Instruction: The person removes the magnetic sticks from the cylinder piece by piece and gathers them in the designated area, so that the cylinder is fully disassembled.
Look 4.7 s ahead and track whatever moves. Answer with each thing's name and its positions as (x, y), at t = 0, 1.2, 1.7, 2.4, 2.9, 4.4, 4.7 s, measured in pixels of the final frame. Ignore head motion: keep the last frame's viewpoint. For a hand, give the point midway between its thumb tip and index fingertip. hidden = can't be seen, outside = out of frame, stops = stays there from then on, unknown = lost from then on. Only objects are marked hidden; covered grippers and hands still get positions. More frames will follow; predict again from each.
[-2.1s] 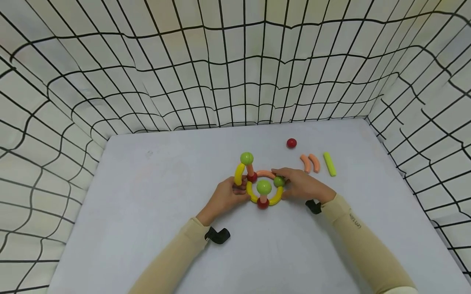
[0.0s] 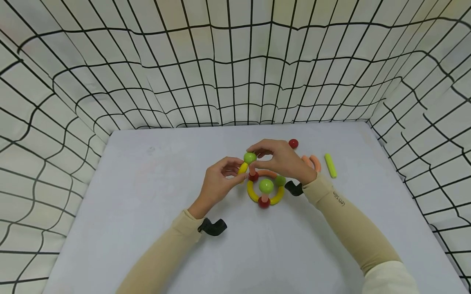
curved yellow magnetic stick: (243, 169) (219, 170) (205, 174) (200, 175) stops
left hand: (236, 169) (213, 165) (197, 167) (191, 168) (190, 164) (245, 191) (251, 192)
right hand: (241, 161) (242, 159) (242, 159) (243, 158) (243, 159) (254, 182) (254, 189)

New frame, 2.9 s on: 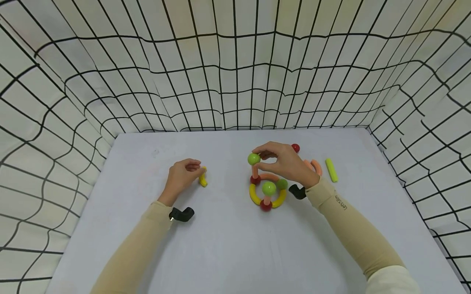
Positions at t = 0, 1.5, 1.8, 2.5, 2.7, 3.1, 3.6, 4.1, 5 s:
green magnetic ball: (269, 189) (269, 189) (269, 189) (270, 189) (270, 189) (270, 188) (275, 179) (286, 164) (290, 142)
left hand: (194, 166) (248, 193) (254, 194) (261, 195) stops
right hand: (246, 161) (257, 184) (257, 191) (261, 190) (261, 190) (261, 188) (265, 180) (276, 165) (279, 143)

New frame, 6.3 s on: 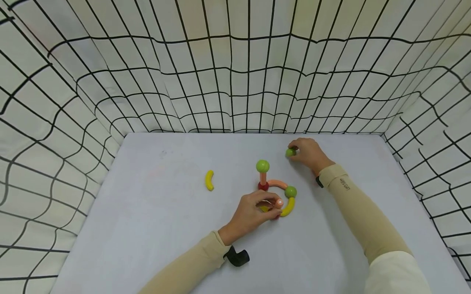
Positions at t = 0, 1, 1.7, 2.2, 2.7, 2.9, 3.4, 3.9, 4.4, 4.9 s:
right hand: (280, 153) (281, 151) (284, 154) (284, 169) (277, 194) (273, 201) stops

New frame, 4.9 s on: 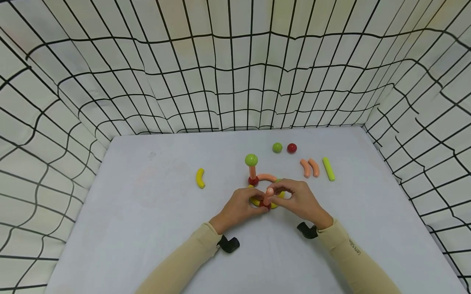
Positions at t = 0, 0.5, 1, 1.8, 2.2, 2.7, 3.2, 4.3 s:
straight pink magnetic stick: (268, 196) (269, 193) (269, 195) (273, 184) (277, 183) (292, 175) (310, 165) (334, 160)
right hand: (259, 195) (260, 192) (260, 195) (265, 184) (270, 179) (285, 170) (302, 158) (324, 152)

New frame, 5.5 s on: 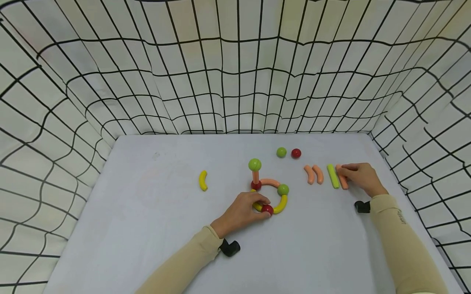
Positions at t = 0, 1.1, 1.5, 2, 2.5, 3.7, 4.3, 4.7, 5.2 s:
green magnetic ball: (255, 165) (255, 165) (255, 165) (255, 165) (255, 165) (259, 168) (260, 167) (268, 152) (277, 150)
left hand: (260, 208) (256, 204) (246, 194) (242, 177) (248, 173) (252, 174) stops
right hand: (330, 166) (318, 157) (304, 157) (279, 160) (257, 165) (248, 170) (248, 168) (258, 153) (266, 150)

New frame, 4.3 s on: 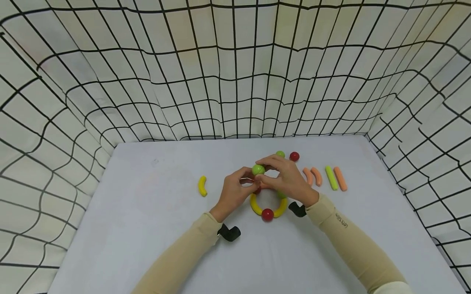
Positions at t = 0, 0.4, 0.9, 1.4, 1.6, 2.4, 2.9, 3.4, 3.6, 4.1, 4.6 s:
green magnetic ball: (258, 171) (266, 156) (275, 154) (272, 154) (270, 156) (266, 161) stops
right hand: (247, 172) (256, 157) (265, 154) (262, 154) (260, 156) (256, 162) (259, 160) (263, 160) (262, 166) (253, 181) (248, 186)

